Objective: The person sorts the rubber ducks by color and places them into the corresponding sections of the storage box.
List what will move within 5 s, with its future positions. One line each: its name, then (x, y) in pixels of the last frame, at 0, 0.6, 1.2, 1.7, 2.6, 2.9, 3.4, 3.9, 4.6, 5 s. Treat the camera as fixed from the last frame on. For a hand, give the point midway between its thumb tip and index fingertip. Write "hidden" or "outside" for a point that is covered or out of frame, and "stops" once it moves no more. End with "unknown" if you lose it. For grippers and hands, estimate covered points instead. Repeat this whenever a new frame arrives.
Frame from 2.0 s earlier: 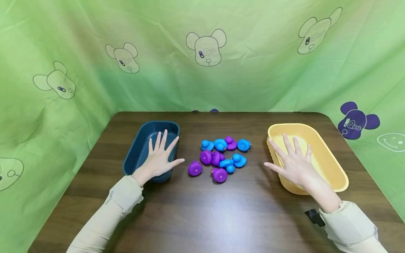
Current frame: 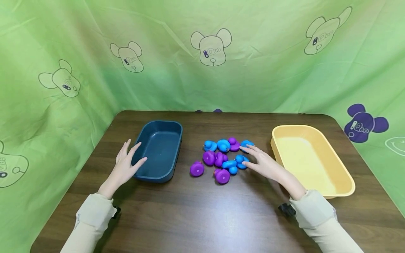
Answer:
blue rubber duck: (242, 162) (242, 162) (242, 162) (241, 162) (238, 153) (231, 151) (217, 152) (201, 154) (182, 156) (174, 158)
left hand: (154, 151) (145, 155) stops
right hand: (252, 155) (250, 157) (250, 158) (250, 158) (246, 149) (239, 147) (225, 149) (209, 151) (190, 153) (182, 154)

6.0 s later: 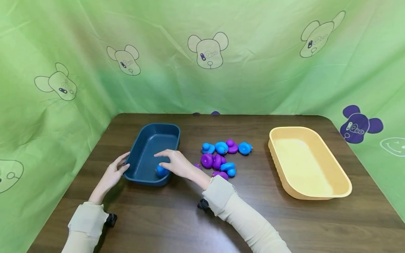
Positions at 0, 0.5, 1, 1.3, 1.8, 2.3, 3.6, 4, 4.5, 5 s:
blue rubber duck: (162, 170) (153, 177) stops
right hand: (168, 160) (178, 159) (191, 156) (198, 155) (210, 155) (221, 156) (237, 162) (238, 164) stops

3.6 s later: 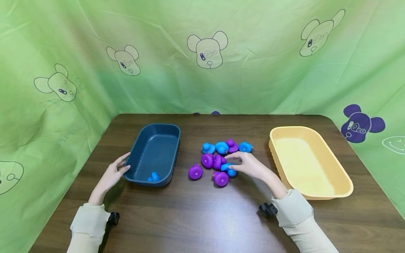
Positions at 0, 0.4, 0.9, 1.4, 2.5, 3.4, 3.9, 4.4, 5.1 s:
blue rubber duck: (229, 169) (229, 169) (229, 169) (228, 169) (229, 168) (225, 164) (216, 162) (202, 160) (181, 160)
right hand: (238, 162) (239, 164) (239, 165) (239, 166) (240, 165) (235, 160) (226, 159) (212, 157) (192, 157)

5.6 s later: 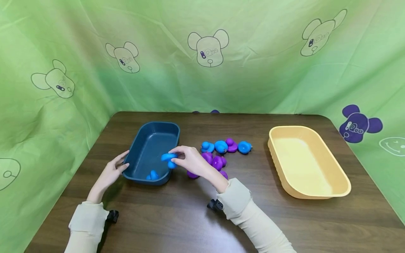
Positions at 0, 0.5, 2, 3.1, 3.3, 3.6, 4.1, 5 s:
blue rubber duck: (170, 160) (162, 160) (162, 170) stops
right hand: (181, 156) (174, 157) (179, 163) (206, 155) (210, 154) (218, 152) (230, 150) (250, 142)

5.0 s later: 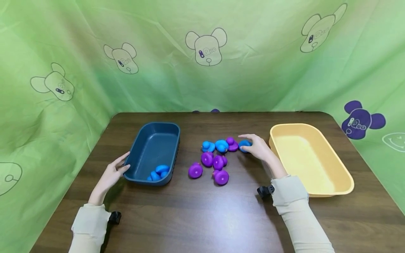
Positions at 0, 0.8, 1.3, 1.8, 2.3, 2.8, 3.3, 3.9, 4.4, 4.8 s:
blue rubber duck: (245, 145) (245, 145) (245, 147) (244, 145) (240, 139) (235, 138) (229, 138) (220, 141) (213, 142) (202, 143)
right hand: (251, 141) (253, 143) (254, 143) (254, 143) (250, 136) (244, 135) (238, 136) (229, 138) (221, 139) (211, 140)

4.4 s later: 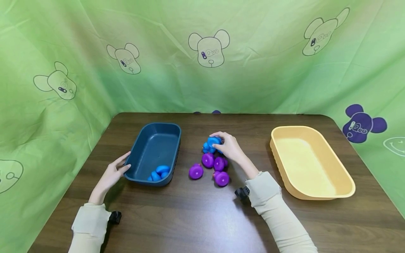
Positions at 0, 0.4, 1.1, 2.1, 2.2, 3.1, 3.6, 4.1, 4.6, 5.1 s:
blue rubber duck: (214, 143) (204, 143) (190, 145) (174, 151) (173, 151) (169, 156) (172, 139) stops
right hand: (222, 140) (212, 141) (197, 144) (181, 150) (180, 150) (175, 155) (181, 154) (192, 151) (204, 147) (216, 145)

